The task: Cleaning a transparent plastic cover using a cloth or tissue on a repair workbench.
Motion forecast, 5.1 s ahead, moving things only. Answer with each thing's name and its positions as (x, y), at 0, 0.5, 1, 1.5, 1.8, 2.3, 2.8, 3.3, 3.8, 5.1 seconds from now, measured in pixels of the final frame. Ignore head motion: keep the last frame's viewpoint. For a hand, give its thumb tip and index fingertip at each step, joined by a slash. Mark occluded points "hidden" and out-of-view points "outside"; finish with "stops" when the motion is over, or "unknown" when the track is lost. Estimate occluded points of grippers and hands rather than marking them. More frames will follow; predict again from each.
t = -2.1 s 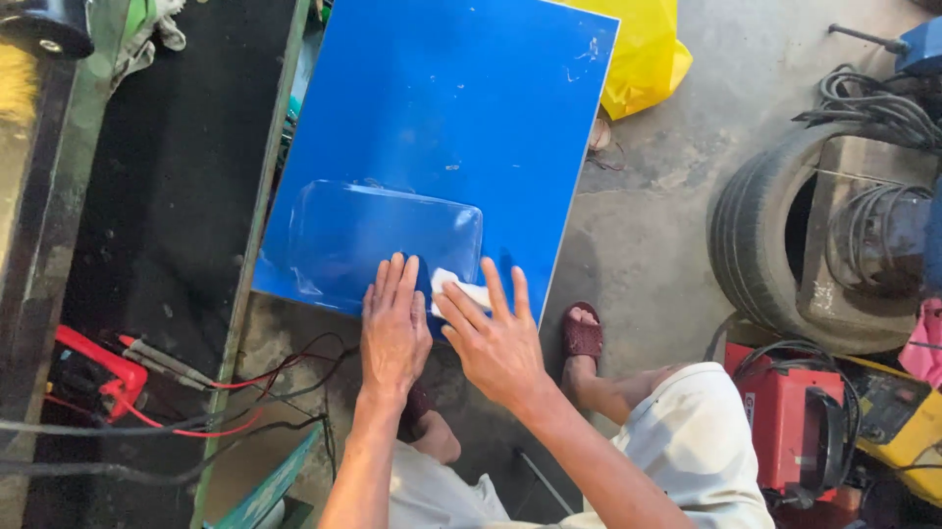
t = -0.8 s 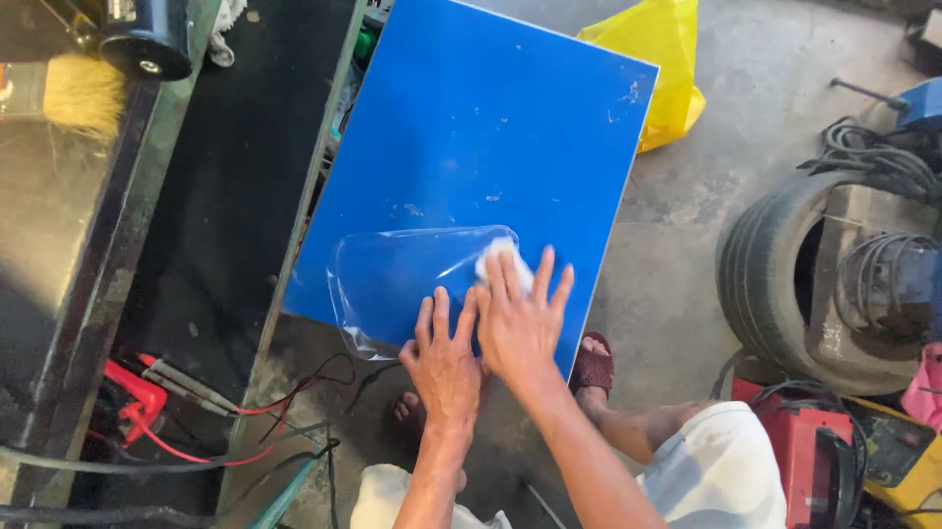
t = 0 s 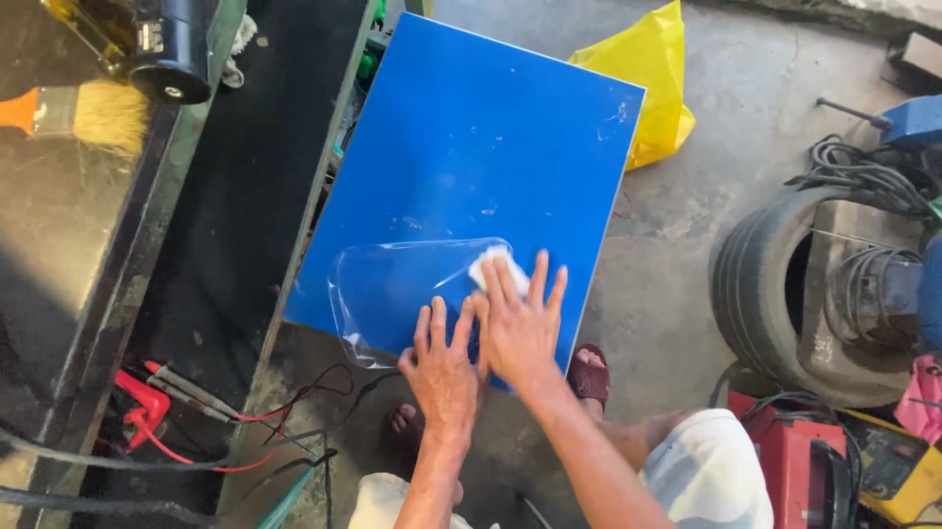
transparent plastic cover: (422, 301) (454, 297) (444, 298) (449, 293) (455, 301) (492, 327) (479, 307) (481, 313) (476, 303) (484, 309)
white cleaning tissue: (497, 272) (528, 349) (521, 328) (520, 333) (460, 239) (525, 292) (499, 252) (506, 261) (485, 229) (441, 374)
left hand: (486, 332)/(471, 306) (500, 364)/(474, 316) (497, 367)/(474, 300) (499, 370)/(478, 301) (498, 375)/(478, 302) (455, 399)/(453, 393) (438, 366)/(434, 372) (433, 375)/(442, 371) (433, 366)/(445, 371) (428, 373)/(439, 376)
right hand: (475, 299)/(486, 264) (508, 383)/(517, 342) (510, 359)/(501, 323) (515, 364)/(500, 330) (458, 265)/(449, 239) (524, 325)/(514, 292) (496, 303)/(488, 254) (488, 319)/(494, 268) (482, 286)/(473, 245) (445, 420)/(430, 378)

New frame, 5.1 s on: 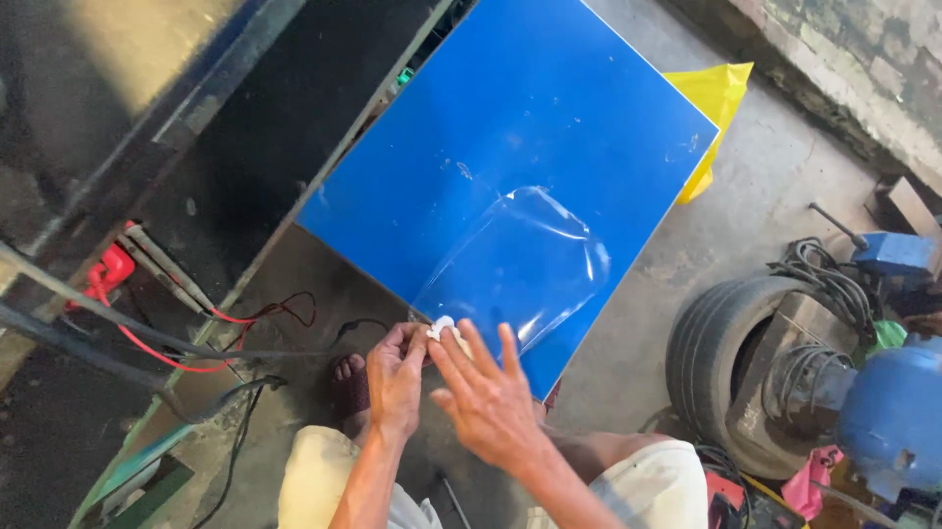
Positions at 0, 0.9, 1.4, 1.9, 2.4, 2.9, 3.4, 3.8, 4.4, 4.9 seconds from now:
transparent plastic cover: (509, 282) (515, 291) (521, 286) (527, 290) (523, 288) (522, 283) (524, 277) (525, 287) (527, 295) (516, 283)
white cleaning tissue: (446, 334) (527, 306) (531, 307) (566, 284) (558, 287) (521, 297) (455, 297) (494, 254) (543, 236) (561, 218)
left hand: (427, 328)/(437, 335) (451, 344)/(456, 355) (456, 343)/(461, 349) (460, 345)/(465, 352) (461, 342)/(466, 347) (460, 342)/(465, 347) (460, 348)/(463, 353) (459, 344)/(462, 340) (459, 344)/(466, 350) (456, 340)/(461, 349)
right hand: (436, 381)/(434, 334) (518, 338)/(519, 305) (558, 300)/(559, 276) (567, 313)/(572, 306) (563, 283)/(584, 262) (495, 337)/(497, 314) (463, 346)/(454, 307) (492, 309)/(482, 265) (508, 285)/(519, 243) (539, 261)/(542, 223)

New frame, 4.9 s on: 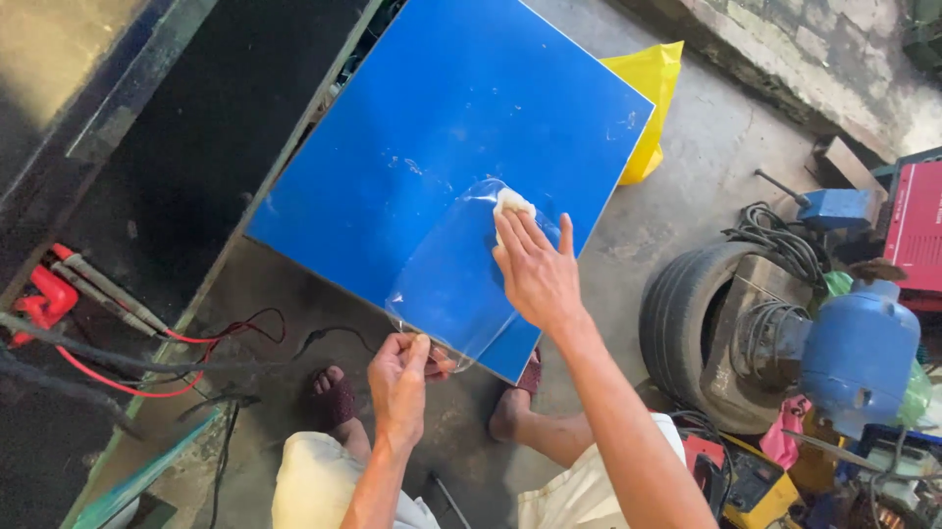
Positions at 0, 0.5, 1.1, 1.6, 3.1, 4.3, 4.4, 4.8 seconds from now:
transparent plastic cover: (475, 275) (487, 276) (469, 267) (457, 273) (449, 430) (440, 462) (437, 459) (460, 467)
white cleaning tissue: (512, 207) (482, 328) (532, 213) (488, 228) outside outside outside outside
left hand: (424, 338)/(430, 346) (429, 340)/(433, 347) (431, 338)/(438, 344) (419, 349)/(424, 355) outside outside outside outside
right hand: (495, 250)/(495, 214) (477, 371)/(471, 334) (505, 242)/(512, 211) (503, 244)/(487, 232) outside outside outside outside

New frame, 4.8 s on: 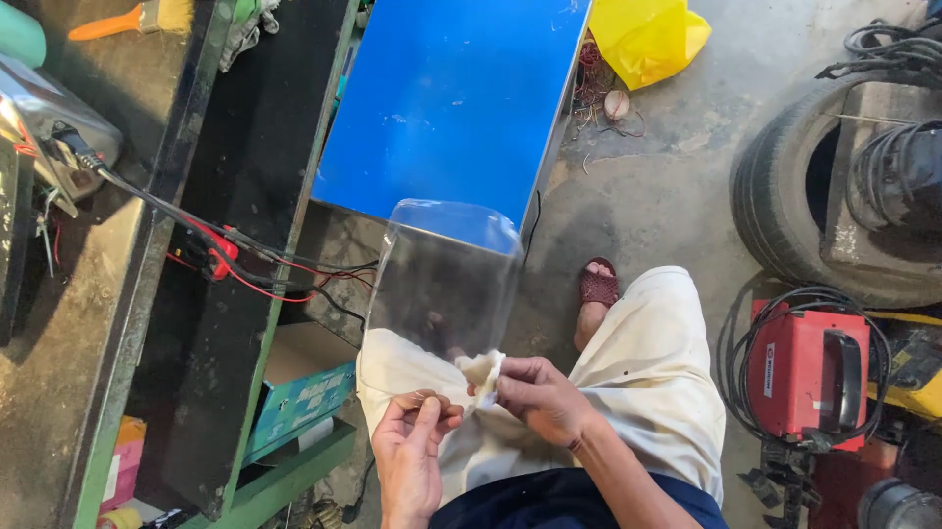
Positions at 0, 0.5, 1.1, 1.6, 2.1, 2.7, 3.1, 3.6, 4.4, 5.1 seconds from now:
transparent plastic cover: (439, 301) (445, 320) (427, 361) (399, 363) (386, 347) (385, 340) (392, 331) (387, 341) (383, 337) (396, 319)
white cleaning tissue: (481, 376) (493, 391) (514, 349) (506, 358) (491, 372) (501, 350) (500, 369) (498, 360) (489, 364) (503, 358)
left hand: (434, 401)/(433, 399) (431, 412)/(433, 409) (403, 454)/(410, 451) (351, 443)/(358, 442) (458, 401)/(460, 364) (454, 369)/(464, 362) (467, 381)/(471, 382) (446, 411)/(447, 413) (443, 394)/(446, 394) (474, 416)/(480, 421)
right hand: (495, 381)/(473, 380) (480, 382)/(486, 385) (508, 338)/(508, 351) (502, 343)/(498, 355) (491, 358)/(489, 360) (502, 352)/(484, 352) (491, 358)/(491, 375) (500, 347)/(493, 355) (489, 362)/(476, 371) (499, 348)/(499, 362)

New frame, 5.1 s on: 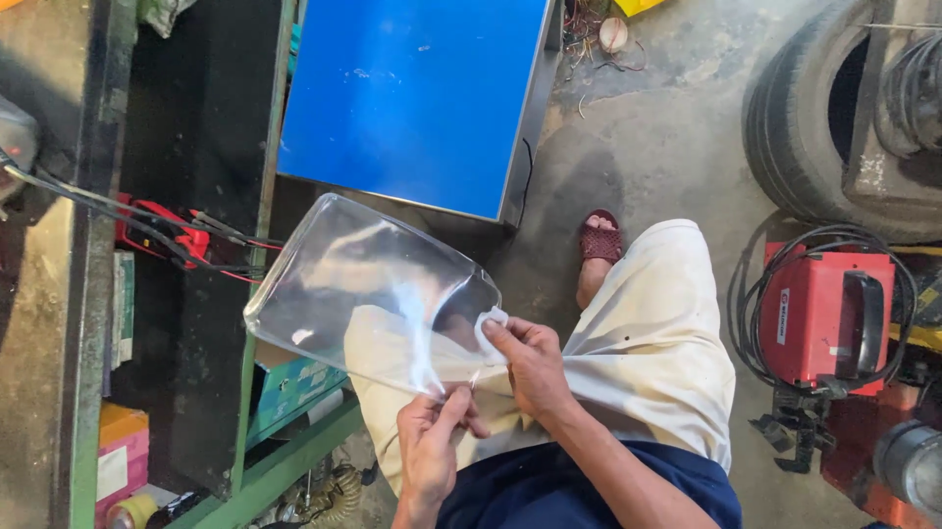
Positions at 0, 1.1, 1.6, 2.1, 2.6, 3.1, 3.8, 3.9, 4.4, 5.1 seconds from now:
transparent plastic cover: (374, 298) (405, 274) (410, 284) (406, 258) (429, 286) (428, 330) (392, 341) (397, 331) (379, 303) (400, 296)
white cleaning tissue: (492, 331) (487, 332) (478, 348) (471, 343) (477, 359) (508, 320) (498, 342) (476, 368) (563, 283) (431, 324)
left hand: (464, 392)/(472, 397) (450, 366)/(467, 358) (447, 364)/(455, 352) (452, 362)/(461, 351) (441, 383)/(456, 380) (432, 440)/(443, 444) (306, 436)/(334, 387) (371, 421)/(385, 368) (400, 363)/(381, 323) (417, 356)/(404, 311)
right hand: (487, 321)/(488, 336) (486, 323)/(468, 322) (471, 344)/(467, 340) (475, 339)/(466, 342) (475, 351)/(473, 353) (505, 311)/(492, 314) (502, 330)/(489, 348) (491, 347)/(478, 350) (546, 282)/(560, 291) (447, 341)/(437, 320)

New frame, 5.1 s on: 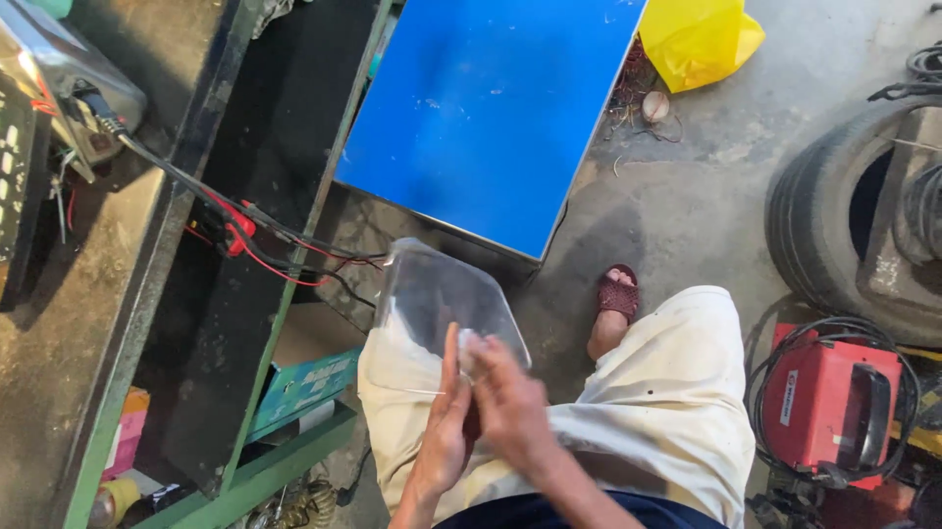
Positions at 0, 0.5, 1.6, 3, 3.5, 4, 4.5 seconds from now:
transparent plastic cover: (446, 317) (442, 347) (418, 379) (461, 426) (421, 431) (466, 460) (451, 410)
white cleaning tissue: (469, 350) (545, 330) (423, 389) (405, 353) (374, 455) (437, 376) (404, 392)
left hand: (457, 379)/(444, 333) (417, 400)/(440, 358) (403, 354)/(451, 315) (387, 353)/(425, 310) (388, 324)/(410, 336) (408, 409)/(448, 382) (437, 446)/(419, 393)
right hand: (483, 369)/(475, 347) (579, 319)/(563, 316) (425, 475)/(413, 399) (404, 441)/(401, 359) outside/(371, 469) (437, 434)/(431, 381) (370, 410)/(429, 357)

